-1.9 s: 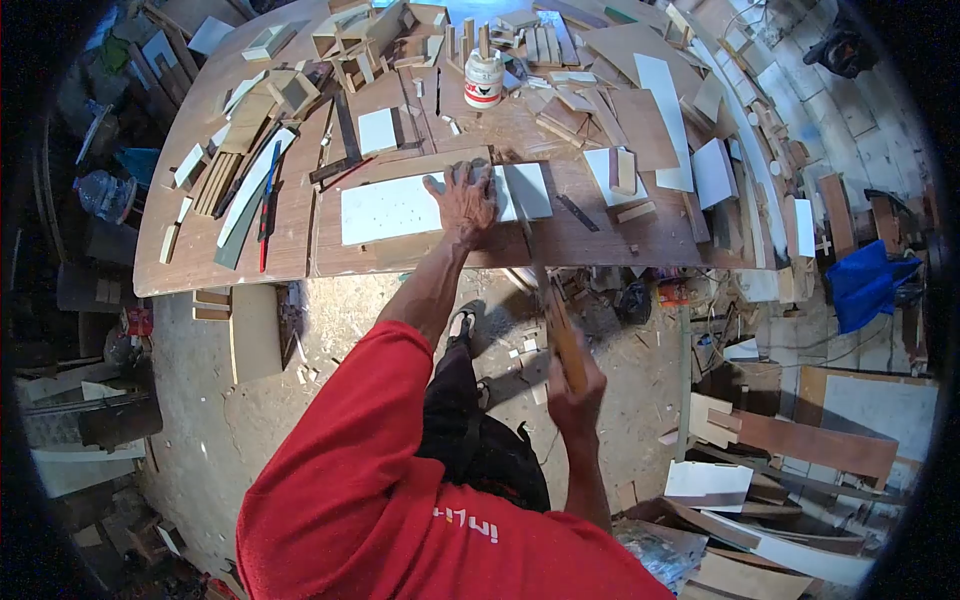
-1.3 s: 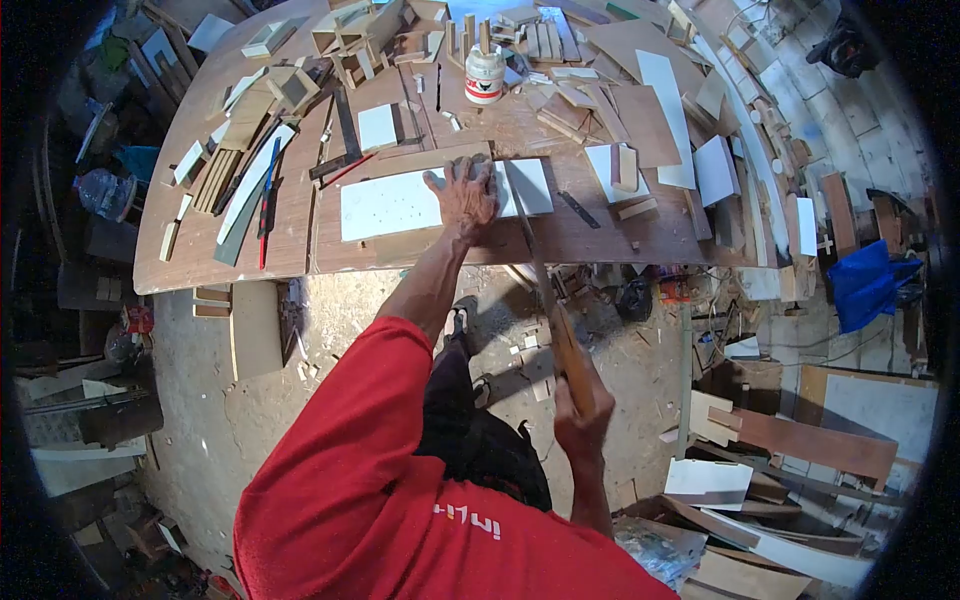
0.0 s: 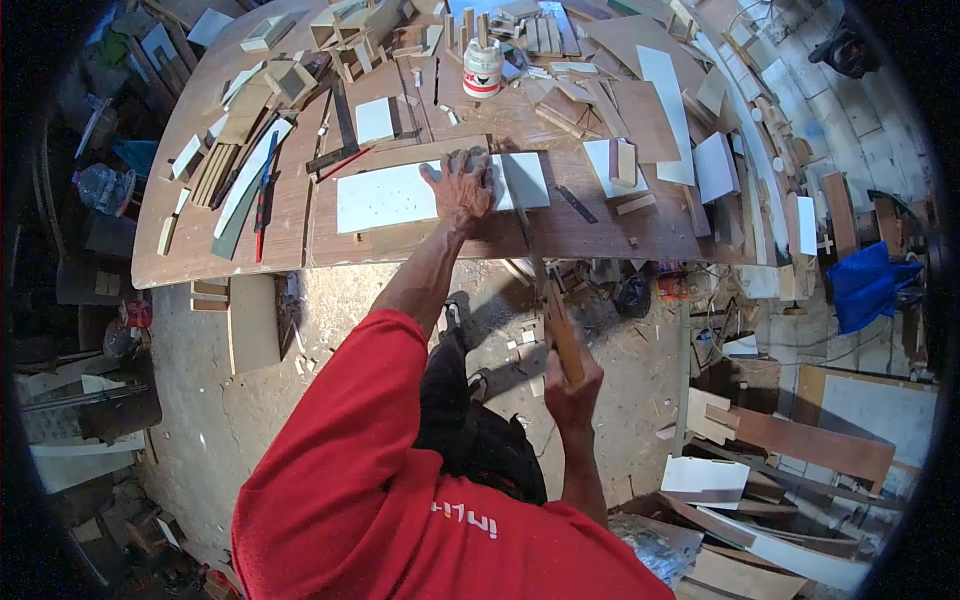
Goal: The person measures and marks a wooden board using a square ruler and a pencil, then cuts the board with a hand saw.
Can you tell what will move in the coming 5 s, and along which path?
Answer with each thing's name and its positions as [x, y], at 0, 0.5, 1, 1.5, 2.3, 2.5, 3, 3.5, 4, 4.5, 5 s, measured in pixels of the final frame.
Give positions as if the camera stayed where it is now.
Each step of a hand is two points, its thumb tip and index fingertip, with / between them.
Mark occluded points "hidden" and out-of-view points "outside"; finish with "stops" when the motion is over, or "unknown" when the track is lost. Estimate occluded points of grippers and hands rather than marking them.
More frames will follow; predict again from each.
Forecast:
hand saw with wooden handle: [546, 285] [551, 307] [549, 298] [545, 282] [558, 280] [571, 264] [569, 261] [560, 269] [551, 289] [544, 273] [551, 304]
right hand: [557, 365]/[565, 336] [563, 378]/[575, 344] [563, 377]/[573, 345] [560, 364]/[572, 329] [573, 356]/[584, 320] [590, 335]/[603, 300] [590, 337]/[600, 304] [578, 344]/[592, 317] [565, 365]/[575, 330] [561, 359]/[568, 327] [562, 371]/[571, 339]

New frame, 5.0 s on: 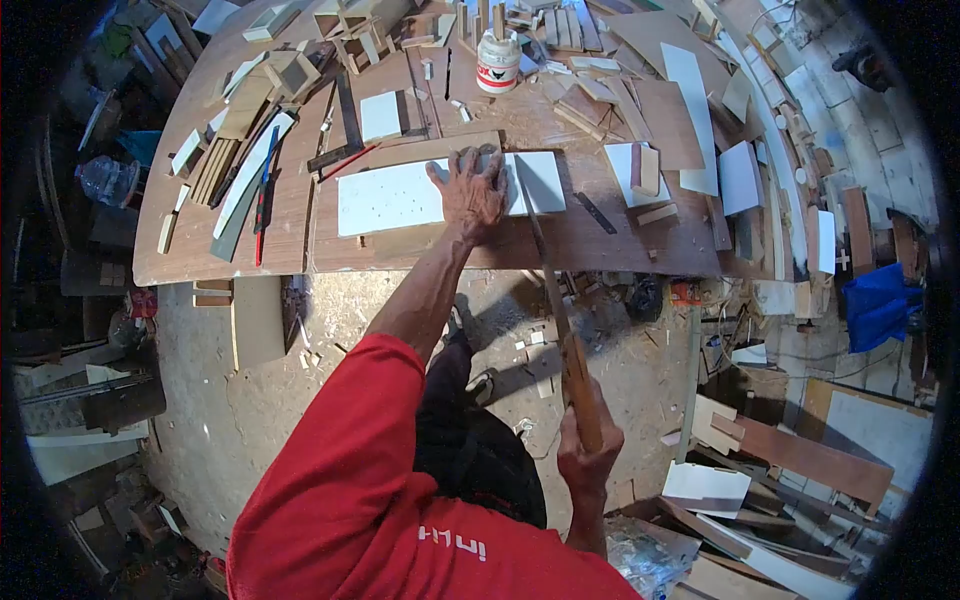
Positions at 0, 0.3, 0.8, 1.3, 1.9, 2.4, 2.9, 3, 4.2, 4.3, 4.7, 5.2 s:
hand saw with wooden handle: [566, 330] [563, 316] [560, 317] [557, 306] [555, 326] [553, 315] [554, 307] [551, 325] [554, 335] [552, 302] [552, 329] [554, 319]

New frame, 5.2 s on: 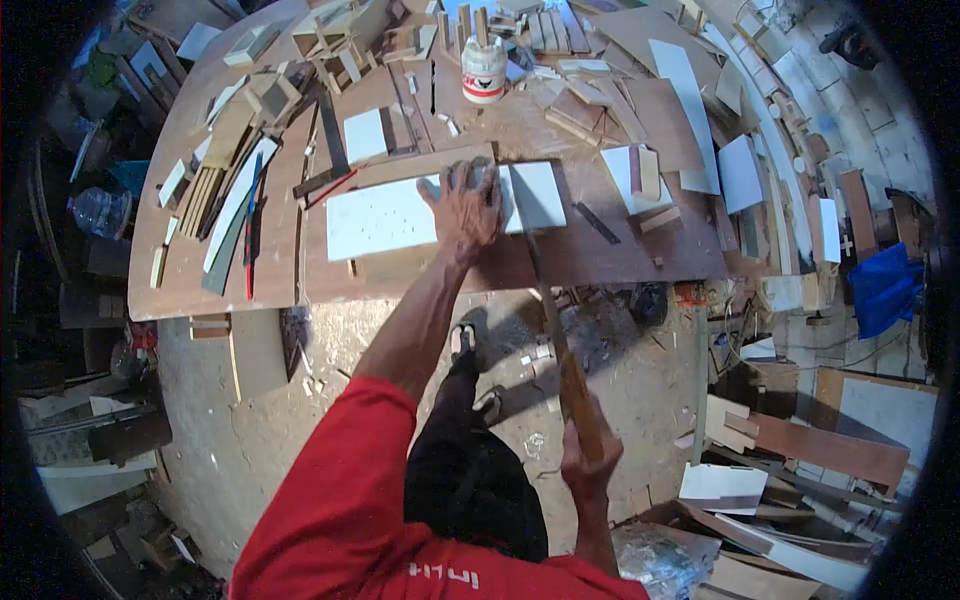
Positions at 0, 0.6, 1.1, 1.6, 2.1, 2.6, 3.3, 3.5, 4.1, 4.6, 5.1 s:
hand saw with wooden handle: [561, 342] [560, 354] [575, 338] [564, 346] [558, 352] [561, 354] [554, 349] [550, 352] [551, 352] [562, 326] [548, 316]
left hand: [494, 199]/[492, 167] [497, 196]/[490, 168] [496, 199]/[490, 167] [510, 214]/[492, 166] [510, 218]/[491, 167] [515, 221]/[493, 167] [500, 222]/[492, 168] [499, 220]/[489, 168] [504, 222]/[491, 166] [513, 221]/[491, 166] [505, 219]/[489, 166]
right hand: [575, 435]/[585, 405] [572, 437]/[580, 408] [589, 428]/[604, 389] [574, 425]/[588, 394] [562, 427]/[573, 399] [566, 426]/[578, 400] [556, 418]/[567, 394] [552, 419]/[564, 396] [554, 418]/[565, 397] [564, 396]/[576, 376] [551, 388]/[558, 371]

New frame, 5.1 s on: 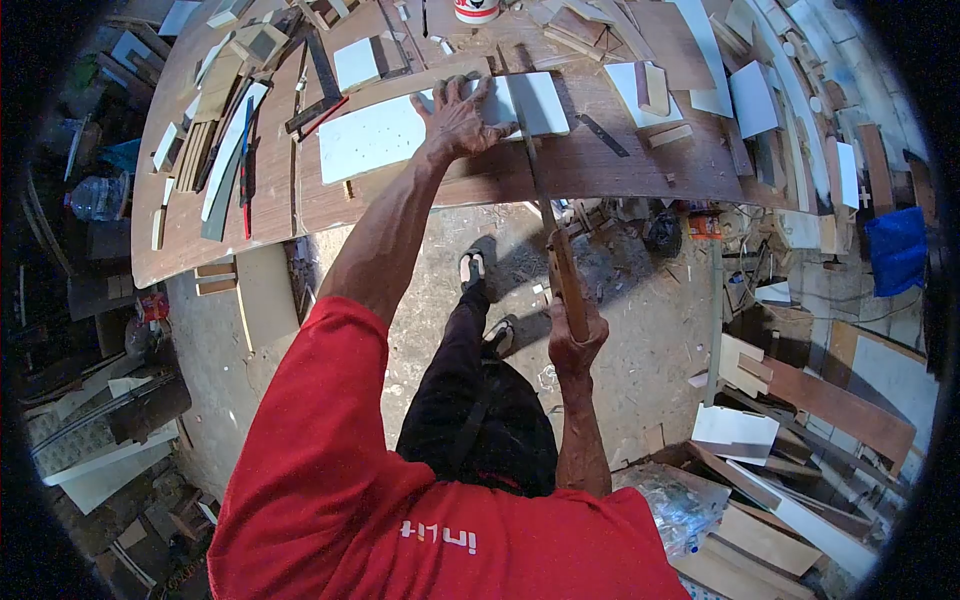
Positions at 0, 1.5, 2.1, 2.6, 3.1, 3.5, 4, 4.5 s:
hand saw with wooden handle: [554, 225] [556, 248] [550, 205] [551, 223] [559, 256] [562, 259] [557, 252] [555, 262]
right hand: [559, 302]/[566, 284] [564, 322]/[576, 296] [560, 276]/[563, 272] [560, 293]/[564, 282] [567, 327]/[581, 301] [566, 331]/[580, 304] [563, 328]/[574, 303] [555, 330]/[568, 305]

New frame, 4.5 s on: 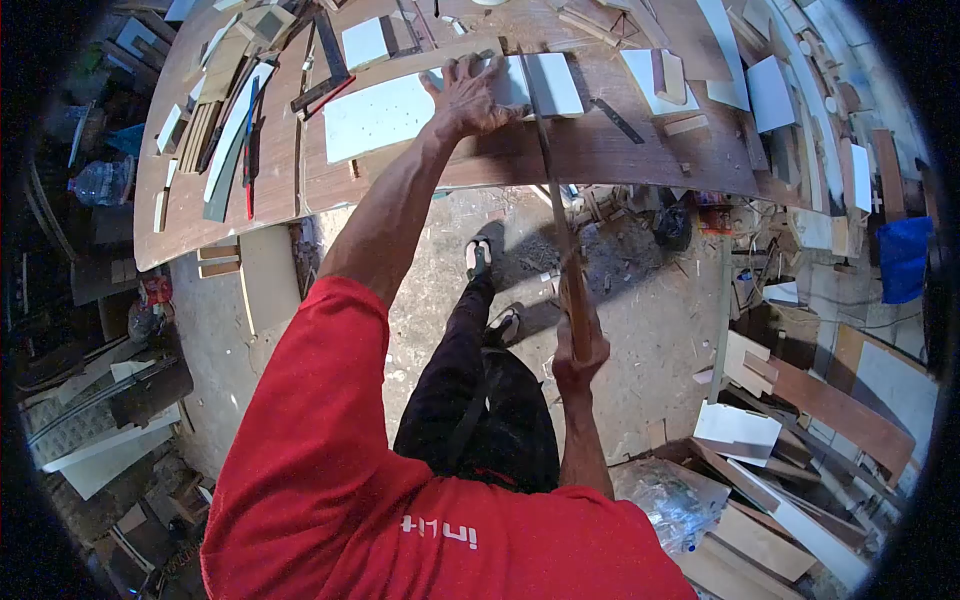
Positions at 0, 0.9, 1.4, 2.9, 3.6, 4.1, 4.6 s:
hand saw with wooden handle: [567, 247] [566, 244] [565, 265] [585, 226] [582, 257] [578, 231] [578, 224]
white-faced wooden board: [449, 103] [448, 104] [447, 104] [438, 81] stops
left hand: [511, 118]/[497, 59] [509, 117]/[496, 60] [499, 121]/[490, 58] [491, 77]/[485, 74] [499, 84]/[493, 79] stops
right hand: [565, 318]/[578, 293] [564, 312]/[580, 287] [561, 337]/[578, 312] [589, 340]/[619, 299] [580, 365]/[608, 325] [581, 346]/[611, 299] [582, 337]/[606, 288]

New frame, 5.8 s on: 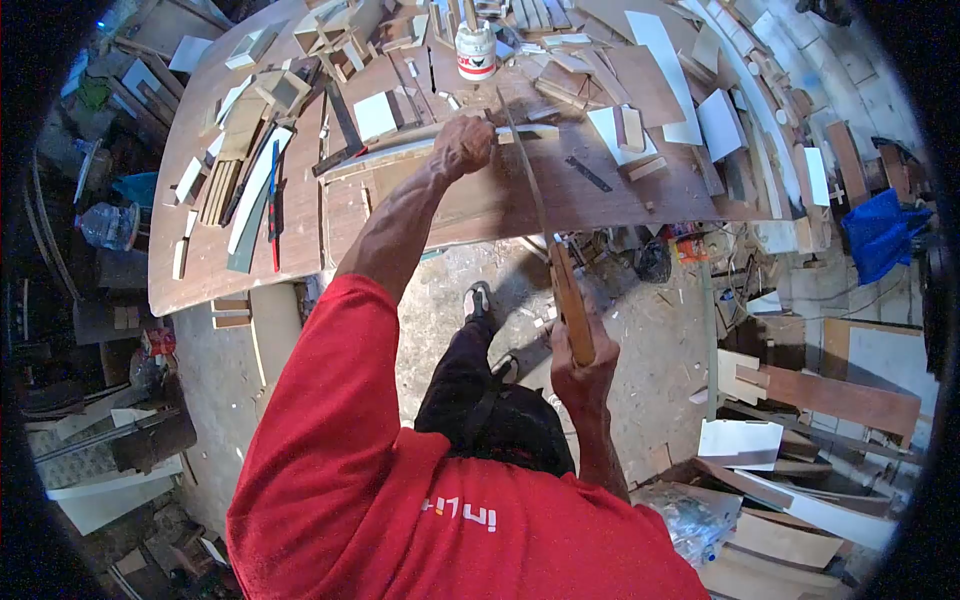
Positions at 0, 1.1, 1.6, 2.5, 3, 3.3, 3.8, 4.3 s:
white-faced wooden board: [438, 148] [436, 145] [436, 147] [440, 135] [441, 131] stops
left hand: [482, 147]/[477, 147] [480, 138]/[475, 138] [480, 141]/[474, 141] [479, 128]/[471, 127] [486, 125]/[471, 124] [495, 130]/[469, 124] [489, 128]/[472, 120] [500, 100]/[489, 107]
right hand: [563, 313]/[575, 281] [566, 317]/[585, 281] [563, 306]/[575, 273] [573, 323]/[590, 296] [568, 318]/[586, 284] [570, 318]/[588, 285] [570, 320]/[588, 286] [561, 314]/[580, 279]

